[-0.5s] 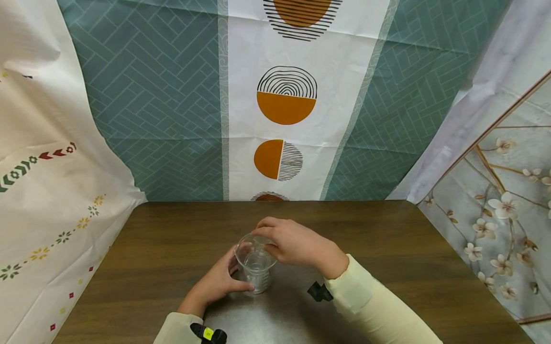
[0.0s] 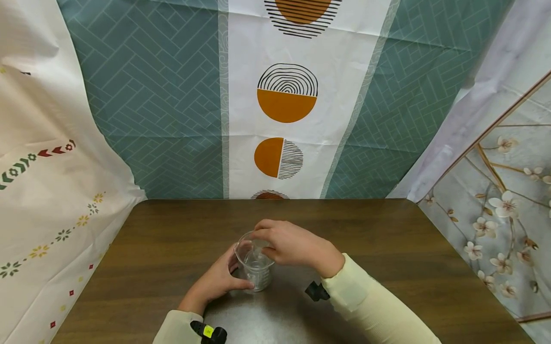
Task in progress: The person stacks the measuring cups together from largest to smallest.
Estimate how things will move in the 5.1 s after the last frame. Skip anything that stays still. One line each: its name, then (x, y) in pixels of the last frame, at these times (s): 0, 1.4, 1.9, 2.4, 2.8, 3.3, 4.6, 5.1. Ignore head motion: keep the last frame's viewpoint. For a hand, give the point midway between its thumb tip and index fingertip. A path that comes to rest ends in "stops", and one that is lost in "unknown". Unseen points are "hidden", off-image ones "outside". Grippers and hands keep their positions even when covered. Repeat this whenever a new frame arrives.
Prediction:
right hand: (254, 246) (251, 258) (251, 259) (250, 262) stops

